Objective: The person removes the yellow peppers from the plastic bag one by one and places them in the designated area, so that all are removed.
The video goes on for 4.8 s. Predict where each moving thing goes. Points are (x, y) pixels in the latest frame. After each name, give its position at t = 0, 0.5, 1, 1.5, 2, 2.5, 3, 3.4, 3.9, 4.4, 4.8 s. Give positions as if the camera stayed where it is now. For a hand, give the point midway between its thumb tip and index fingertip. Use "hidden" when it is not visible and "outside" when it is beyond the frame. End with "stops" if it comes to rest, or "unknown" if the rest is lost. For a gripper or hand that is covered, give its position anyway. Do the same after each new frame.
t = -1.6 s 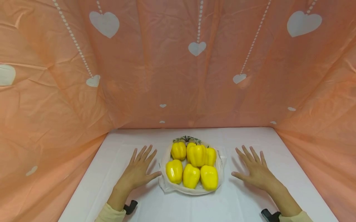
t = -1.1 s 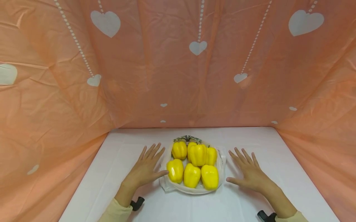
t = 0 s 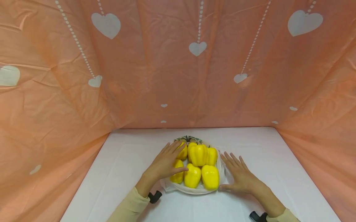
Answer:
yellow bell pepper: (199, 155) (199, 155) (199, 155) (199, 155) (198, 154) (189, 150) (178, 144) (168, 143) (161, 143) (157, 144) (155, 145)
left hand: (184, 157) (191, 157) (193, 155) (193, 154) (193, 153) (184, 150) (172, 146) (163, 144) (155, 144) (152, 145) (151, 146)

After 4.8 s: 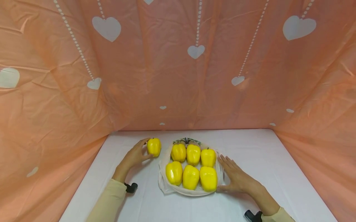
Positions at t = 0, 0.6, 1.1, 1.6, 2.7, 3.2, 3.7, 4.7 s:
left hand: (149, 148) (149, 148) (149, 147) (157, 154) (169, 171) (171, 173) (171, 173) (167, 167)

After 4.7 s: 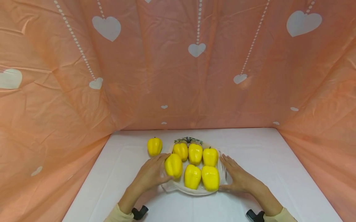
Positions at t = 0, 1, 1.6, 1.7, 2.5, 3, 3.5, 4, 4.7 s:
yellow bell pepper: (174, 166) (158, 158) (145, 153) (144, 153) (138, 149) stops
left hand: (169, 166) (153, 159) (140, 155) (139, 154) (133, 150) (134, 149) (136, 148) stops

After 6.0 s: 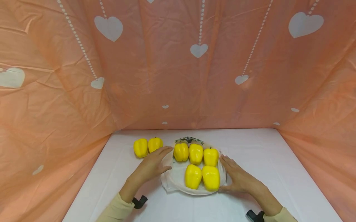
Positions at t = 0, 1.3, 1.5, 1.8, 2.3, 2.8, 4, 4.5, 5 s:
yellow bell pepper: (193, 176) (193, 176) (194, 178) (193, 178) (192, 178) (189, 175) (168, 161) (159, 156) (147, 152)
left hand: (170, 159) (190, 177) (191, 177) (191, 177) (189, 176) (186, 174) (164, 161) (154, 156) (143, 153)

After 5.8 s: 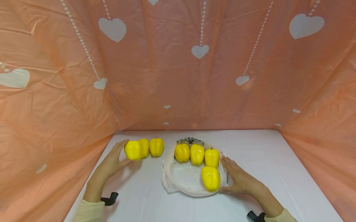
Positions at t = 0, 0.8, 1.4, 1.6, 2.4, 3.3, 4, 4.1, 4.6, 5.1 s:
yellow bell pepper: (133, 150) (125, 151) (128, 150) stops
left hand: (128, 151) (120, 151) (124, 149) (125, 149) (125, 149) (141, 150) (166, 158) (169, 159) (185, 170) (196, 176)

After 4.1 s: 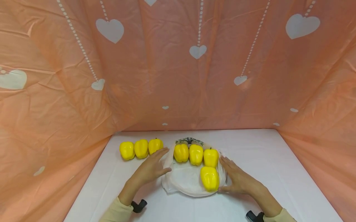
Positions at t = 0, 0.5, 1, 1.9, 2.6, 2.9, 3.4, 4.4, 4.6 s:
yellow bell pepper: (210, 179) (210, 179) (210, 179) (210, 178) (208, 178) (205, 176) (193, 170) (170, 161) (165, 160)
left hand: (168, 160) (184, 170) (195, 177) (204, 178) (203, 178) (199, 176) (188, 170) (164, 161) (159, 160)

